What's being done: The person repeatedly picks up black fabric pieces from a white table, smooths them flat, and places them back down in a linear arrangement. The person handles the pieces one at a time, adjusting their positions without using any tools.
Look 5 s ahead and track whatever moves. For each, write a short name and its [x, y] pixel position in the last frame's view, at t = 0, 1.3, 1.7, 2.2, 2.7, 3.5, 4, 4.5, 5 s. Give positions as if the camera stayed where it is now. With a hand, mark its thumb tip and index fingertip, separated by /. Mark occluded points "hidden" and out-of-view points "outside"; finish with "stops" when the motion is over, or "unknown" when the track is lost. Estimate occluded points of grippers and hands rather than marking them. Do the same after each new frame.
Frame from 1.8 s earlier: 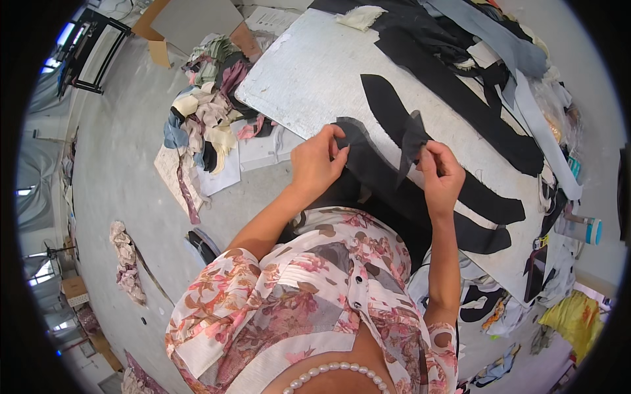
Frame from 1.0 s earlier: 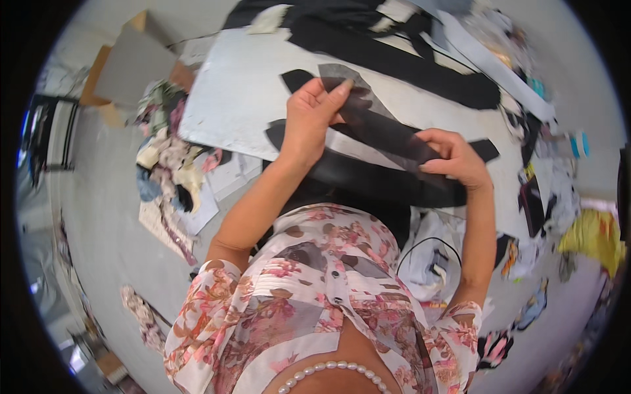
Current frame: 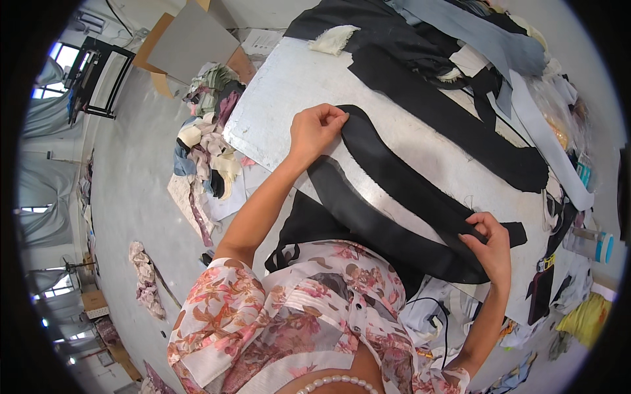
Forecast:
sheer black curved interfacing strip: [406, 189] [417, 178] [416, 179] [416, 183] [422, 186] [425, 188] [425, 186] [427, 184] [420, 183]
right hand: [464, 239]/[471, 225] [459, 221]/[466, 203] [452, 235]/[461, 204] [457, 224]/[470, 193] [465, 220]/[478, 193] [483, 223]/[499, 200] [504, 232]/[520, 213] [511, 219]/[508, 217] [528, 231]/[528, 231]

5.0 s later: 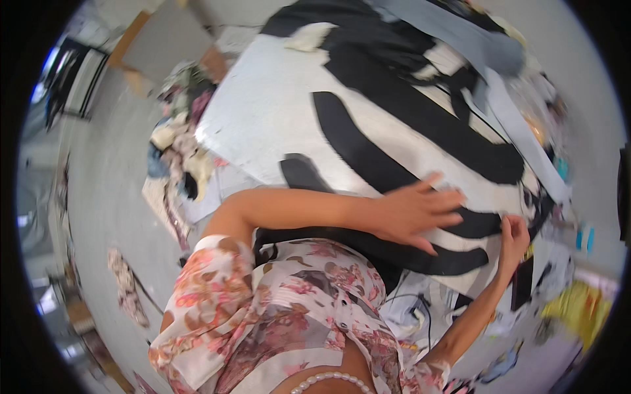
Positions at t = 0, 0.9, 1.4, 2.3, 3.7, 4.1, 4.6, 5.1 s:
black curved fabric strip: [426, 114] [426, 114] [426, 114] [426, 114] [426, 121] [433, 118] [435, 173] [384, 184]
left hand: [426, 253]/[457, 218] [402, 248]/[429, 216] [408, 252]/[432, 222] [392, 238]/[421, 204] [351, 58]/[367, 60] [391, 53]/[385, 53] [379, 94]/[373, 93] [322, 105]/[315, 111]
right hand: [504, 219]/[504, 219] [492, 224]/[498, 223] [495, 226]/[499, 229] [490, 214]/[491, 220] [367, 69]/[366, 64] [438, 123]/[438, 114] [486, 249]/[501, 241] [415, 223]/[429, 215]

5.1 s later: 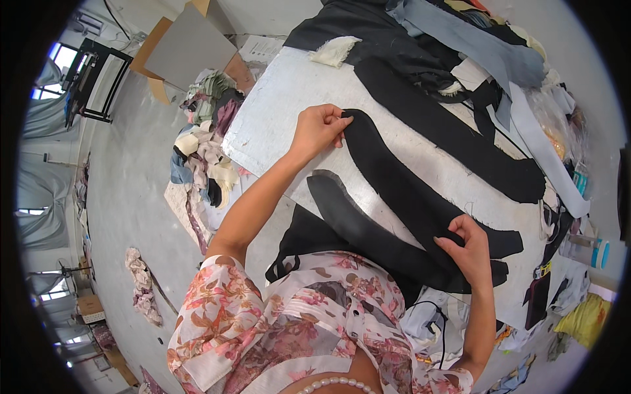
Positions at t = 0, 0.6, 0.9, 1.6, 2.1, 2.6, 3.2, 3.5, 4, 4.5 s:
black curved fabric strip: [409, 199] [409, 196] [413, 197] [416, 196] [415, 192] [419, 193] [410, 185] stops
left hand: [352, 119]/[345, 124] [363, 130]/[368, 106] [372, 175]/[385, 138] [387, 220]/[409, 169] [383, 219]/[407, 170] [400, 239]/[430, 195] [438, 256]/[472, 217] [443, 263]/[474, 226] [443, 263]/[473, 225] [465, 264]/[489, 235]
right hand: [437, 241]/[452, 233] [439, 229]/[453, 219] [442, 228]/[454, 216] [452, 216]/[466, 201] [463, 214]/[476, 201] [477, 225]/[491, 208] [488, 225]/[500, 210] [501, 231]/[511, 215] [511, 227]/[519, 221] [506, 172]/[506, 172]

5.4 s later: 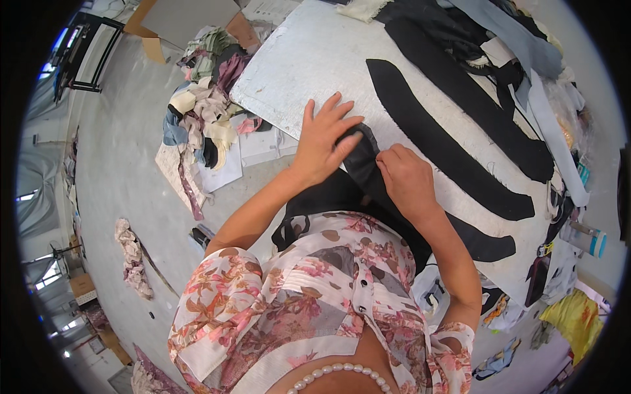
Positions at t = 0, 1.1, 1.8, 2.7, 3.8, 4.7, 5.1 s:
sheer black curved interfacing strip: [409, 210] [453, 180] [447, 175] [439, 154] [446, 159] [446, 155] [441, 150]
left hand: [354, 139]/[358, 119] [417, 97]/[426, 102] [403, 101]/[396, 105] [399, 106]/[408, 79] [434, 207]/[464, 165] [453, 232]/[484, 195] [455, 231]/[485, 195]
right hand: [380, 164]/[384, 164] [460, 201]/[461, 165] [502, 235]/[511, 216] [483, 190]/[490, 173] [489, 192]/[500, 172] [512, 207]/[525, 194] [527, 187]/[522, 193]

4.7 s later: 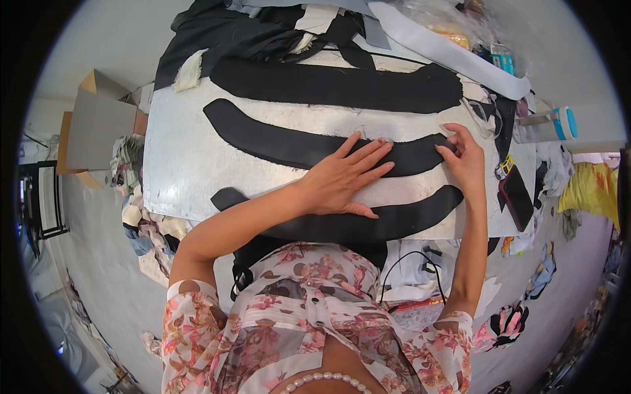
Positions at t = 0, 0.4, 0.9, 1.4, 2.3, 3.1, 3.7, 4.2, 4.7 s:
sheer black curved interfacing strip: [325, 152] [313, 153] [295, 152] [295, 152] [295, 152] hidden hidden hidden hidden
black curved fabric strip: [337, 86] [337, 86] [337, 86] [329, 84] [375, 105] [312, 152] [317, 152] [322, 148] [324, 150]
left hand: [374, 219]/[389, 162] [376, 215]/[390, 162] [333, 185]/[337, 165] [226, 88]/[238, 88] [251, 70]/[251, 77] [222, 112]/[216, 123] [250, 138]/[244, 107] [284, 171]/[275, 122] [301, 189]/[298, 134]
right hand: [437, 149]/[443, 128] [438, 121]/[438, 129] [244, 79]/[250, 70] [245, 62]/[245, 60] [472, 156]/[484, 149] [375, 171]/[385, 161] [375, 160]/[385, 151] [381, 157]/[385, 139] [386, 152]/[391, 131]

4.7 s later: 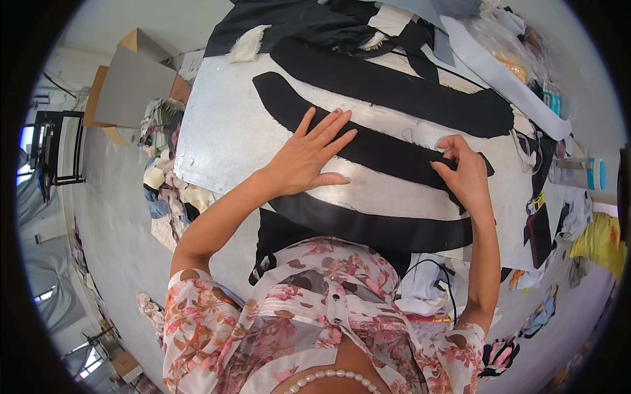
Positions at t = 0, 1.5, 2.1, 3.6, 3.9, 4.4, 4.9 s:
sheer black curved interfacing strip: [365, 228] [365, 228] [365, 228] [364, 197] [383, 204] [396, 182] [389, 169]
right hand: [435, 166]/[443, 147] [487, 159]/[495, 151] [427, 190]/[430, 187] [349, 161]/[349, 160] [361, 167]/[357, 161] [427, 214]/[418, 167] [470, 211]/[471, 183]

